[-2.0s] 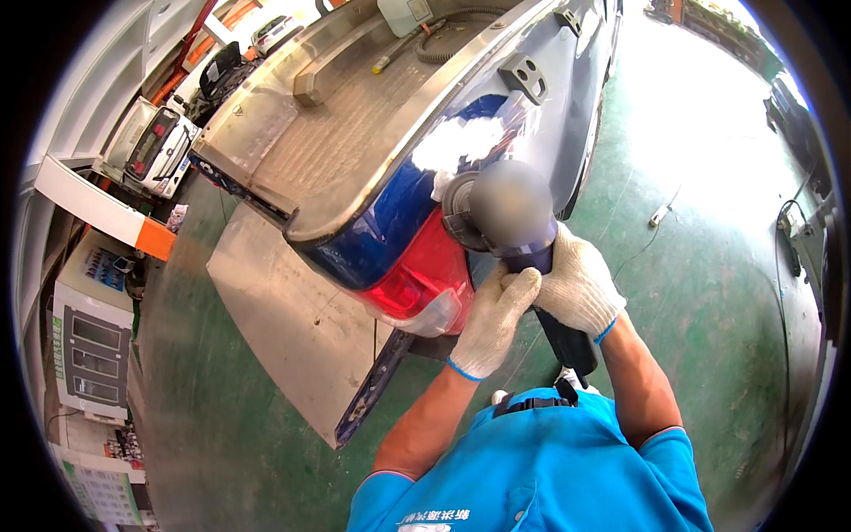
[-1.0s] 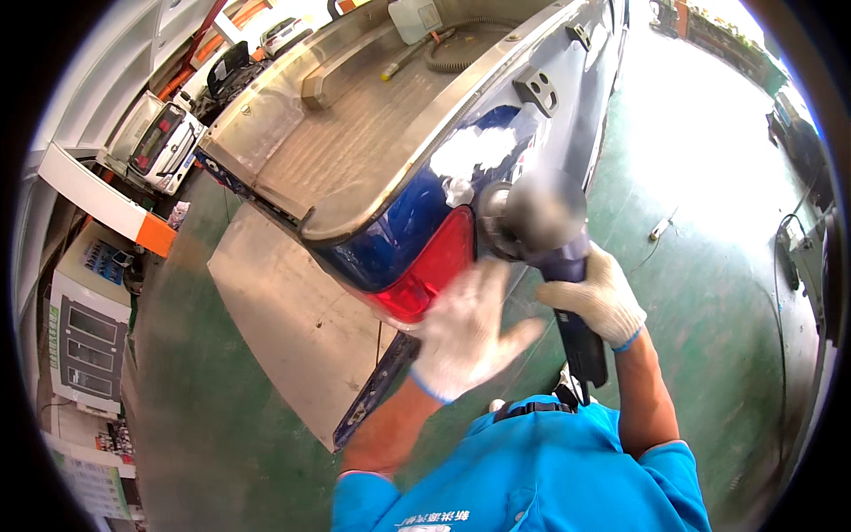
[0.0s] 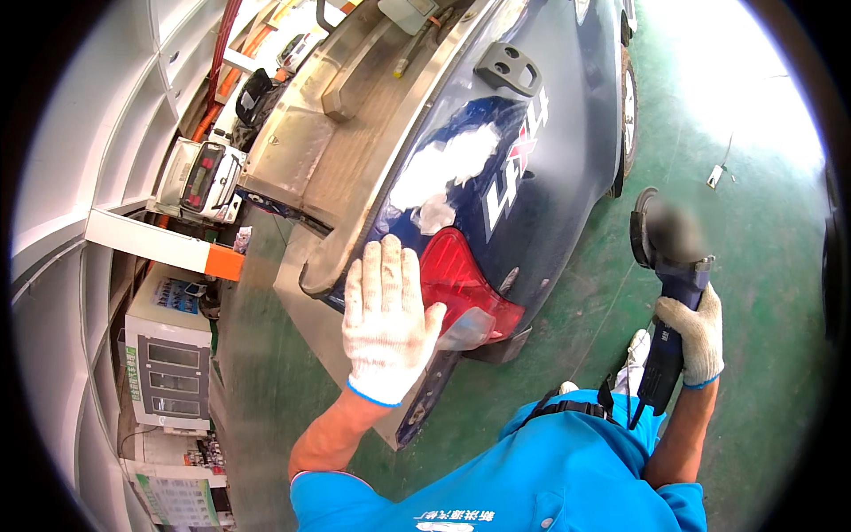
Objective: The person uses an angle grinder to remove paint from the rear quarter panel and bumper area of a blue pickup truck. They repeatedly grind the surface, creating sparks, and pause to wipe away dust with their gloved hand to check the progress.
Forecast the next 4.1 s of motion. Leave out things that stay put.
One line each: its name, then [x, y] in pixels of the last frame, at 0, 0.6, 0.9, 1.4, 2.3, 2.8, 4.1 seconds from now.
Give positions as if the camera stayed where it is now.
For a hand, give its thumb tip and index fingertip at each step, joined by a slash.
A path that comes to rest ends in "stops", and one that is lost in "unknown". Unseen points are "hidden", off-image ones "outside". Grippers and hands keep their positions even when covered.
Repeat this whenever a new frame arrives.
blue and black angle grinder: [679, 287] [687, 291] [686, 290] [670, 293] [522, 274] [521, 262] [509, 254]
left hand: [438, 309]/[408, 251] [447, 294]/[416, 233] [454, 266]/[422, 204] [470, 306]/[434, 250] [525, 295]/[537, 263] [522, 282]/[538, 248] [508, 275]/[530, 254]
right hand: [663, 305]/[669, 284] [671, 308]/[677, 290] [672, 306]/[676, 287] [653, 317]/[660, 283] [515, 295]/[536, 243] [515, 288]/[536, 228] [496, 289]/[528, 232]

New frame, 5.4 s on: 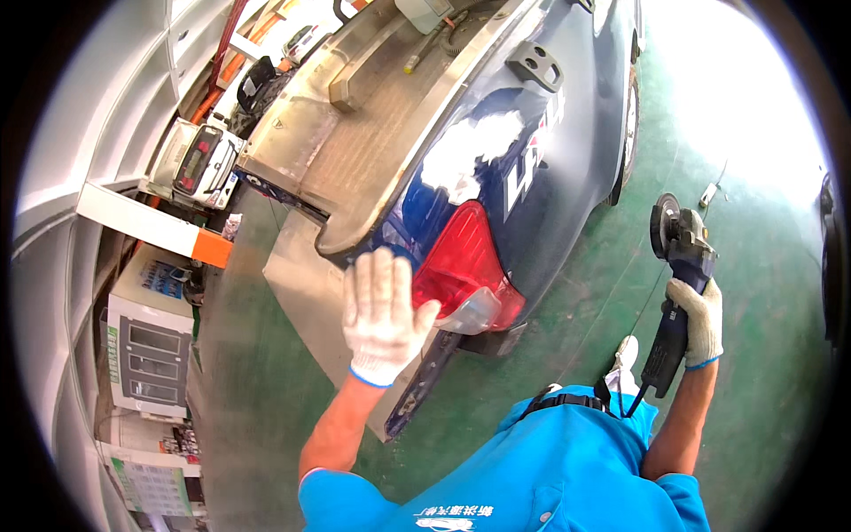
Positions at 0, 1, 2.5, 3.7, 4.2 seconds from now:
blue and black angle grinder: [687, 277] [686, 299] [697, 402] [679, 418] [676, 400]
left hand: [436, 299]/[406, 256] [439, 242]/[390, 221] [502, 246]/[520, 217] [556, 194]/[568, 177] [574, 197]/[589, 184]
right hand: [675, 282]/[679, 278] [687, 284]/[685, 292] [718, 394]/[703, 390] [694, 415]/[683, 408] [688, 397]/[676, 393]

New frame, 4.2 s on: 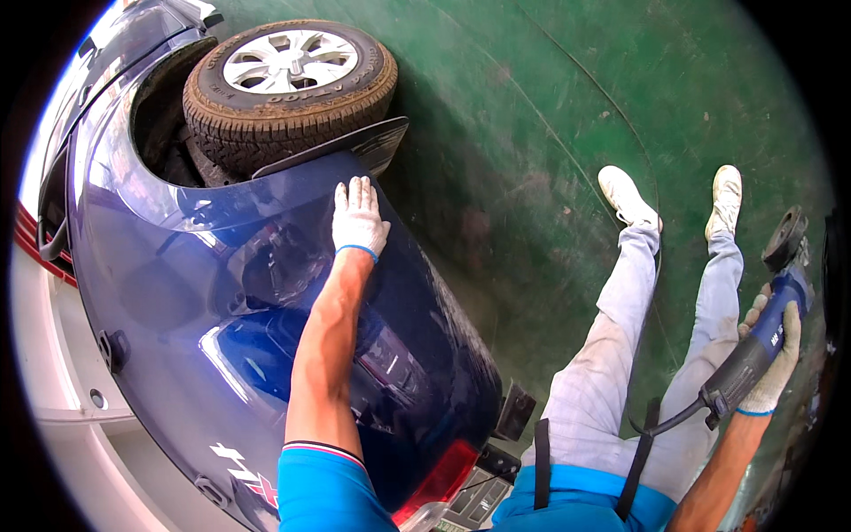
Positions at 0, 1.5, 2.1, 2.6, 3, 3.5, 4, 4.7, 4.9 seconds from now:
blue and black angle grinder: [771, 322] [761, 271] [615, 228] [480, 198] [492, 113] [494, 95] [434, 184] [421, 184] [413, 175]
left hand: [388, 226]/[371, 188] [379, 215]/[361, 174] [567, 311]/[578, 255] [494, 214]/[481, 192] [393, 220]/[344, 231] [462, 189]/[417, 194] [450, 186]/[433, 167] [435, 185]/[426, 174] [427, 181]/[421, 171]
right hand: [788, 303]/[769, 286] [777, 244]/[753, 236] [588, 272]/[611, 215] [486, 225]/[469, 176] [487, 149]/[476, 113] [486, 125]/[478, 93] [449, 193]/[428, 163] [431, 198]/[409, 170] [427, 197]/[402, 168]

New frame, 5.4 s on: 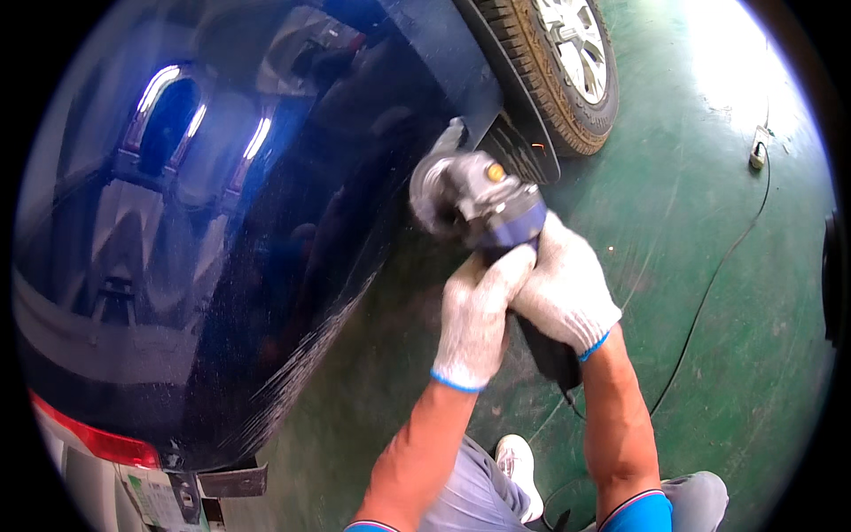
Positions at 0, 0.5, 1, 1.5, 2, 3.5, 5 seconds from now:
blue and black angle grinder: [511, 239] [508, 248] [509, 244] [520, 225] [518, 245] [515, 257] [601, 266]
left hand: [521, 256]/[527, 236] [526, 261]/[531, 232] [528, 257]/[534, 233] [536, 244]/[539, 228] [533, 253]/[532, 233] [523, 273]/[527, 254] [513, 326]/[496, 289]
right hand: [500, 265]/[514, 224] [510, 266]/[530, 225] [510, 264]/[532, 228] [511, 250]/[533, 218] [510, 257]/[528, 226] [504, 274]/[527, 241] [571, 273]/[582, 248]

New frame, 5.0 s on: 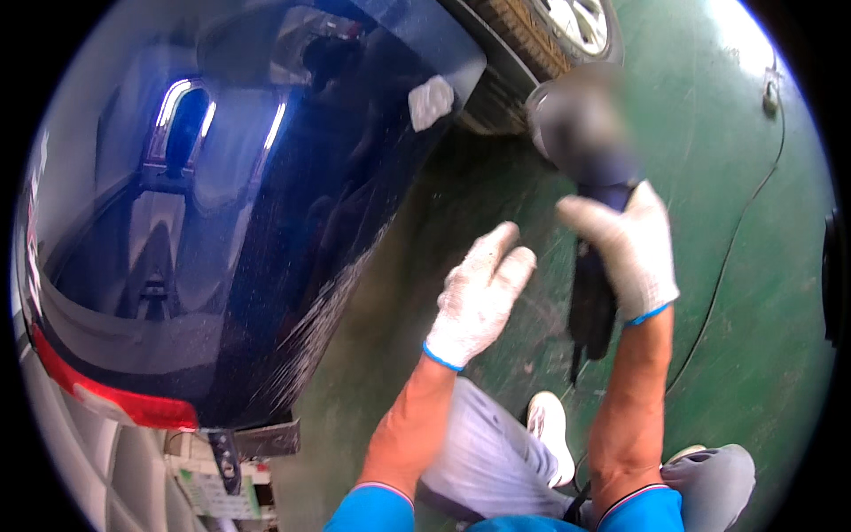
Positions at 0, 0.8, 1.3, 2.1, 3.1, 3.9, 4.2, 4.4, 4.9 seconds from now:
blue and black angle grinder: [602, 197] [656, 198] [667, 214] [662, 225] [676, 228] [681, 223] [679, 220] [673, 225] [646, 242]
left hand: [521, 266]/[505, 232] [275, 241]/[232, 186] [388, 235]/[366, 177] [381, 245]/[360, 191] [403, 171]/[372, 119] [470, 148]/[458, 97] [427, 70]/[390, 23] [463, 129]/[440, 75] [613, 343]/[637, 300]
right hand: [569, 204]/[583, 181] [630, 189]/[638, 187] [657, 203]/[652, 199] [654, 210]/[657, 212] [667, 212]/[671, 212] [669, 212]/[675, 209] [667, 214]/[674, 208] [661, 216]/[668, 207] [637, 229]/[638, 224]

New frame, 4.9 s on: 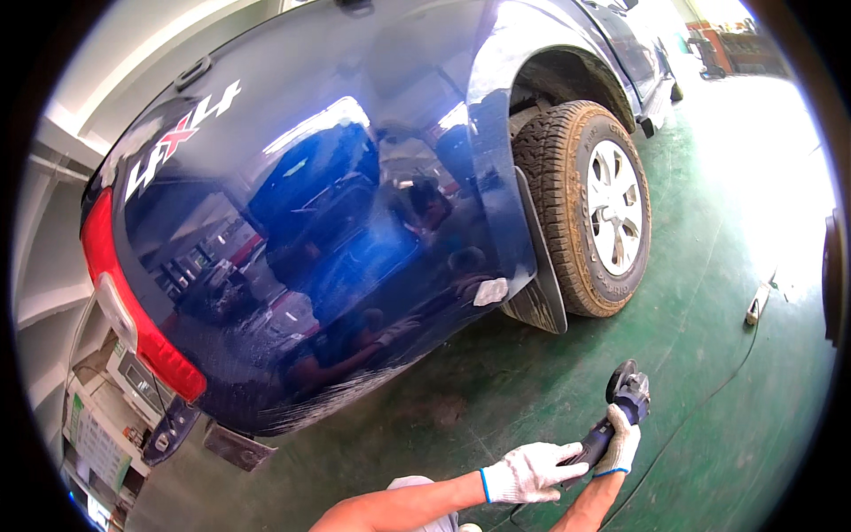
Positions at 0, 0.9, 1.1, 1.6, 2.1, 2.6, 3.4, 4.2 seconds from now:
blue and black angle grinder: [614, 420] [594, 426] [596, 426] [609, 424] [603, 425] [602, 424] [593, 428] [593, 424]
left hand: [554, 492]/[587, 462] [559, 479]/[565, 466] [563, 475]/[567, 464] [567, 469]/[576, 458] [557, 482]/[580, 457] [557, 478]/[581, 450] [549, 474]/[567, 447] [546, 467]/[563, 427]
right hand: [612, 410]/[615, 406] [600, 410]/[597, 419] [603, 409]/[599, 419] [618, 405]/[612, 417] [609, 408]/[609, 407] [607, 408]/[606, 405] [597, 409]/[599, 409] [588, 415]/[603, 414]

